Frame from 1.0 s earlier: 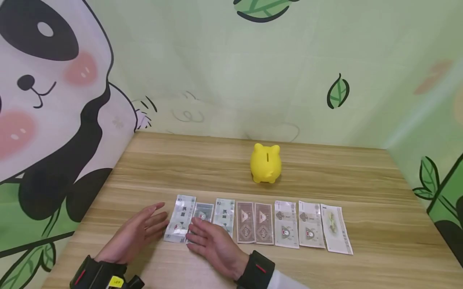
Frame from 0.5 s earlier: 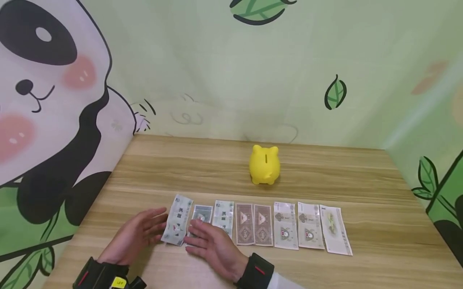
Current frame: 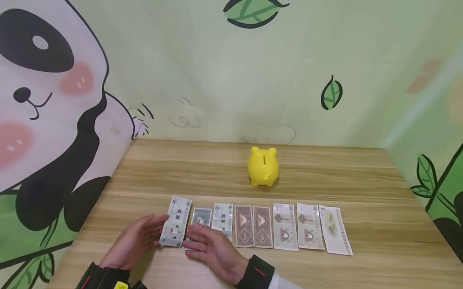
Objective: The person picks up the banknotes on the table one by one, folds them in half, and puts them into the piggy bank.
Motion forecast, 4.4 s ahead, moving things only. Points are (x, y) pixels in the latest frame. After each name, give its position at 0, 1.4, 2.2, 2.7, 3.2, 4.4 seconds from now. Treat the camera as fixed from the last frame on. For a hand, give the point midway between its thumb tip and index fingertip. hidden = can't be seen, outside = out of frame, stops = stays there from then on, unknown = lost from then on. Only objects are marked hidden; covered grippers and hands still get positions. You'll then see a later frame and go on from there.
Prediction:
pale blue-green 2-yuan play banknote: (176, 222) (257, 182) (258, 188) (258, 189) (259, 190) (258, 199)
left hand: (164, 209) (240, 185) (246, 189) stops
right hand: (194, 220) (260, 187) stops

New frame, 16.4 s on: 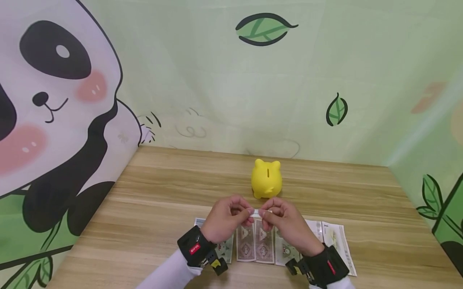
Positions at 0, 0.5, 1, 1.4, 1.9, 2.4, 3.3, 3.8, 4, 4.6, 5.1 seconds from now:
pale blue-green 2-yuan play banknote: (257, 213) (258, 216) (259, 211) (275, 198) (292, 188) (293, 188) (296, 180) (278, 170) (276, 170) (272, 168) hidden
left hand: (249, 206) (252, 209) (251, 204) (254, 196) (270, 190) (272, 185) (271, 186) stops
right hand: (255, 207) (254, 208) (258, 205) (275, 195) (286, 186) (287, 186) (289, 175) (271, 166) (268, 166) (262, 166) (263, 166)

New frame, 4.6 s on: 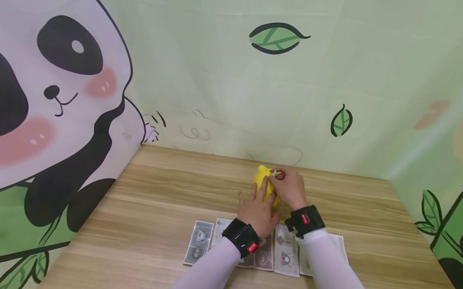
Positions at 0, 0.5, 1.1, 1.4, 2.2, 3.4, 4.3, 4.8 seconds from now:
right hand: (265, 172) (267, 171) (266, 174) (266, 175) (267, 177) (268, 178) (277, 189) (292, 197)

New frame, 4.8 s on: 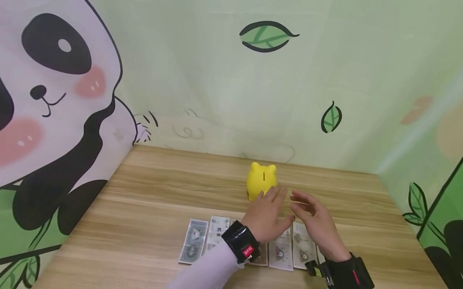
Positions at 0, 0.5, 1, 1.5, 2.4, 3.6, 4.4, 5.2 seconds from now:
white-lilac play banknote with green picture: (328, 243) (328, 243) (328, 243) (328, 243) (328, 243) (333, 241) (300, 240) (263, 201)
left hand: (282, 197) (307, 217) (312, 223) (309, 225) (312, 223) (315, 224) (285, 222) (251, 198)
right hand: (285, 193) (310, 204) (333, 220) (333, 225) (333, 227) (339, 226) (302, 231) (267, 196)

